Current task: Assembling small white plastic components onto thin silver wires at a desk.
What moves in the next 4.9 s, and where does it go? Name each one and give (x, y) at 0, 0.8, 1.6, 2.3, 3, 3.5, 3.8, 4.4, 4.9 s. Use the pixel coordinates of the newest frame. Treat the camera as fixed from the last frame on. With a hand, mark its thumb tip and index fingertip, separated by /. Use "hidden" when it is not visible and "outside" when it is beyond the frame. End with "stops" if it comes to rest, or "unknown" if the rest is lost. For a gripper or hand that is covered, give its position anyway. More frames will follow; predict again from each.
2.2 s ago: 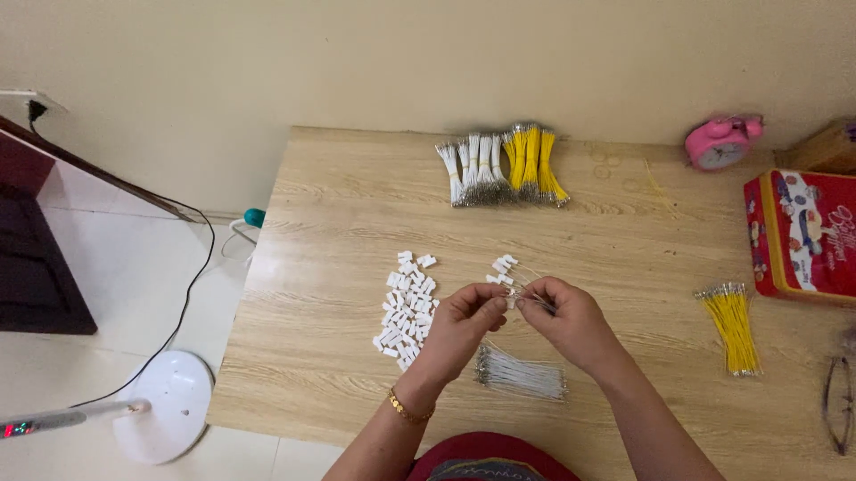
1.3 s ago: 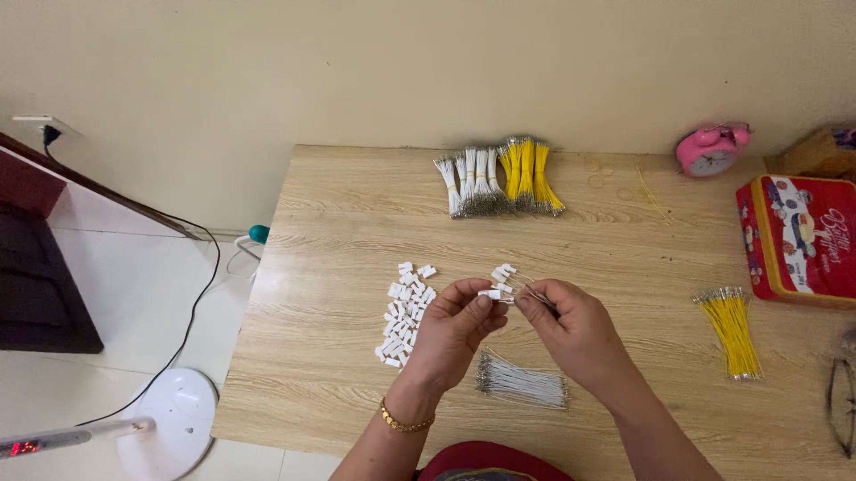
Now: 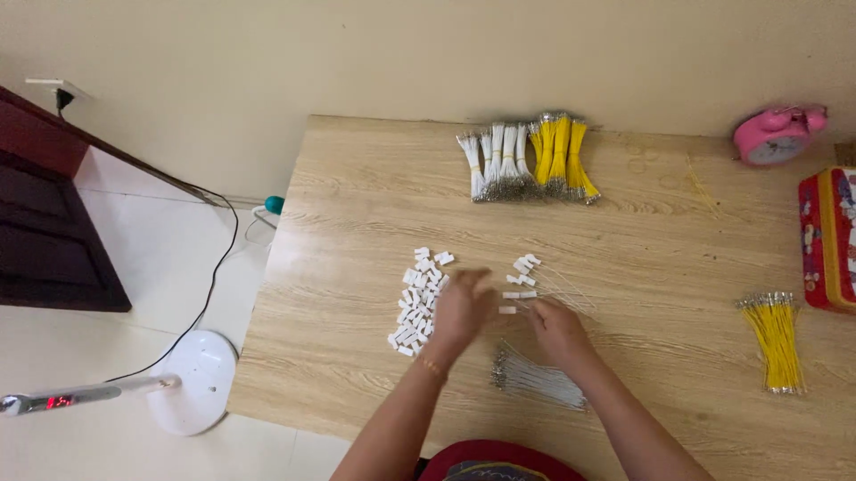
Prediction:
small bunch of thin silver-tipped wires: (532, 309) (571, 279) (579, 299) (573, 305) (546, 310) (542, 301) (560, 282) (575, 298) (589, 300)
white plastic connector: hidden hidden (526, 279) (531, 287) (523, 304) hidden hidden hidden hidden
left hand: (495, 293)/(491, 271) (448, 268)/(447, 267) (512, 280)/(519, 261) (516, 288)/(520, 272) (514, 304)/(514, 293) (438, 269)/(432, 266) (458, 261)/(454, 250) (539, 292)/(546, 289) (526, 288)/(533, 277)
right hand: (531, 317)/(529, 321) (562, 286)/(562, 274) (559, 304)/(559, 297) (558, 305)/(554, 300) (540, 317)/(540, 314) (539, 304)/(530, 299) (558, 286)/(557, 279) (556, 305)/(554, 294) (570, 304)/(564, 302)

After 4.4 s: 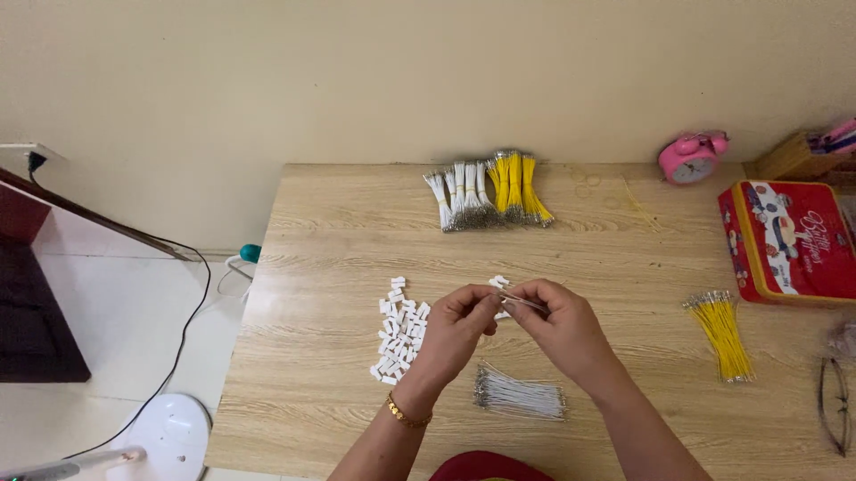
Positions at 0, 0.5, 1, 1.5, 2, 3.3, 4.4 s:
small bunch of thin silver-tipped wires: (526, 302) (537, 301) (536, 301) (527, 303) (504, 316) (526, 294) (528, 301)
white plastic connector: hidden (493, 294) (497, 297) (493, 301) (486, 313) hidden hidden
white plastic connector: hidden hidden hidden hidden hidden (485, 279) (499, 295)
left hand: (495, 300)/(501, 298) (484, 298)/(490, 289) (487, 300)/(492, 292) (485, 303)/(488, 295) (483, 315)/(480, 304) (476, 280)/(483, 264) (486, 292)/(485, 291)
right hand: (511, 309)/(508, 300) (522, 306)/(517, 306) (520, 306)/(517, 305) (516, 307)/(512, 304) (501, 320)/(502, 322) (523, 299)/(518, 301) (517, 303)/(515, 303)

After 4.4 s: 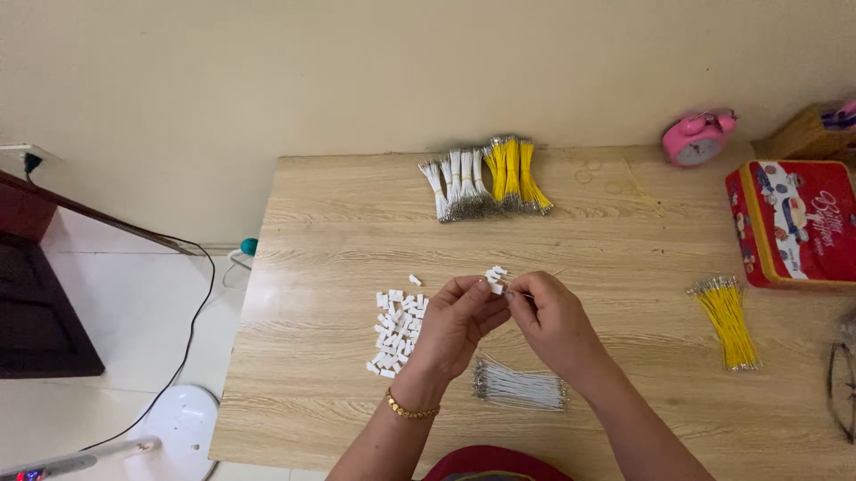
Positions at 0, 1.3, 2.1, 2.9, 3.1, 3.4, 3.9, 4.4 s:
small bunch of thin silver-tipped wires: hidden hidden (506, 339) (519, 327) (527, 316) (528, 315) (522, 324) (511, 320)
white plastic connector: hidden (416, 288) hidden hidden hidden (482, 312) stops
left hand: (481, 284)/(481, 284) (416, 296)/(422, 283) (483, 375)/(488, 360) (489, 321)/(490, 322) (490, 318)/(493, 317) (471, 310)/(479, 293) (473, 314)/(475, 295) (473, 311)/(470, 294)
right hand: (512, 296)/(510, 296) (497, 389)/(502, 382) (511, 351)/(500, 347) (506, 337)/(508, 334) (503, 328)/(503, 320) (505, 319)/(503, 319) (500, 332)/(504, 328) (503, 328)/(498, 322)

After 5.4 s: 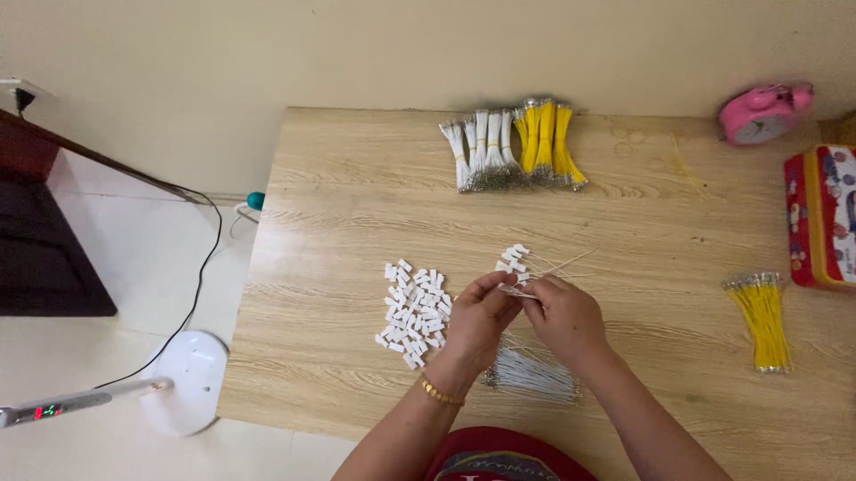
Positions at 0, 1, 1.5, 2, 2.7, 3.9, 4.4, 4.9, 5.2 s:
small bunch of thin silver-tipped wires: (524, 294) (550, 285) (556, 289) (564, 283) (563, 286) (536, 284) (549, 291) (547, 297) (548, 300)
left hand: (506, 288)/(499, 275) (479, 268)/(481, 255) (506, 277)/(516, 275) (508, 277)/(517, 265) (500, 270)/(506, 272) (457, 305)/(449, 296) (499, 280)/(503, 265) (491, 269)/(497, 258) (494, 269)/(500, 267)

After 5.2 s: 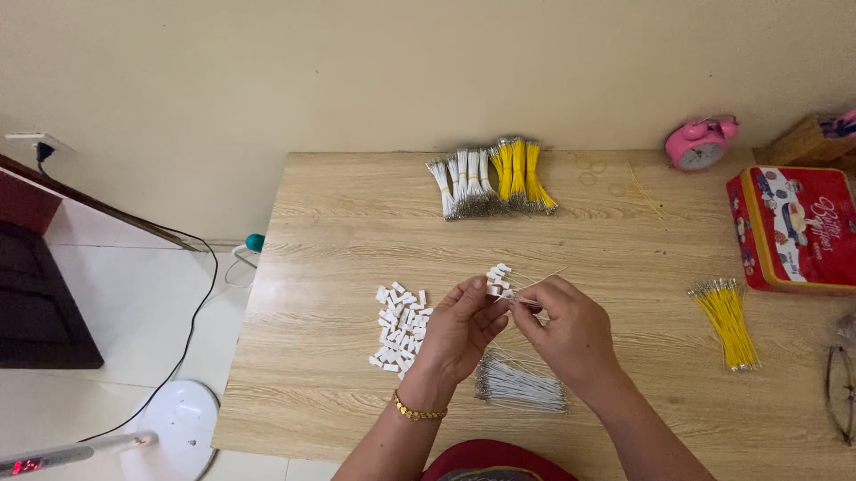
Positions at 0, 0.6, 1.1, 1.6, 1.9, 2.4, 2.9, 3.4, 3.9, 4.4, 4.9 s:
small bunch of thin silver-tipped wires: (527, 303) (523, 298) (502, 310) (516, 291) (512, 291) (532, 297) (532, 297) (533, 294) (512, 300) (502, 312) (515, 287)
white plastic connector: hidden hidden hidden hidden hidden hidden (493, 294) (492, 293) (493, 298) (489, 316) (485, 334)
left hand: (477, 282)/(482, 281) (480, 284)/(482, 288) (484, 307)/(474, 305) (425, 299)/(415, 295) (484, 288)/(489, 276) (493, 297)/(500, 285) (485, 294)/(492, 275) (483, 295)/(490, 286) (482, 301)/(486, 293) (407, 293)/(402, 285) (402, 289)/(394, 287)
right hand: (517, 307)/(519, 308) (515, 304)/(513, 300) (502, 317)/(498, 312) (513, 297)/(509, 288) (514, 298)/(510, 298) (514, 305)/(511, 299) (512, 305)/(513, 308) (520, 302)/(516, 303) (506, 305)/(504, 309) (501, 320)/(500, 320) (514, 300)/(509, 286)

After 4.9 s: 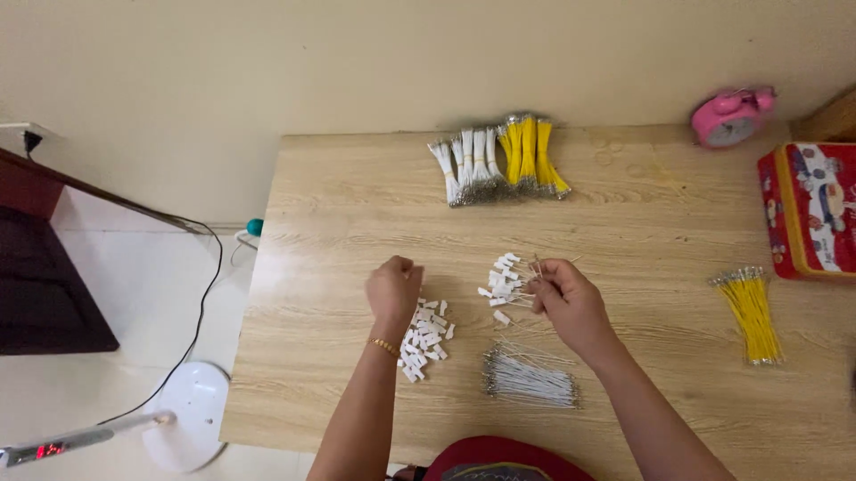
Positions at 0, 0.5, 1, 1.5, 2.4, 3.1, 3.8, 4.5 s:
small bunch of thin silver-tipped wires: (539, 271) (553, 281) (551, 280) (530, 287) (526, 290) (544, 285) (543, 284) (511, 286)
white plastic connector: hidden (515, 266) (515, 273) (511, 288) hidden hidden hidden hidden
white plastic connector: hidden hidden hidden hidden hidden (509, 268) (516, 275) (492, 282)
left hand: (419, 271)/(411, 268) (499, 262)/(501, 255) (500, 269)/(499, 263) (501, 286)/(495, 284) (448, 304)/(437, 297) (498, 264)/(504, 253) (505, 275)/(506, 264) (490, 283)/(485, 275)
right hand: (538, 284)/(532, 270) (539, 288)/(535, 290) (540, 283)/(539, 289) (523, 293)/(522, 300) (529, 297)/(522, 287) (541, 290)/(536, 290) (540, 289)/(543, 299) (508, 295)/(509, 297)

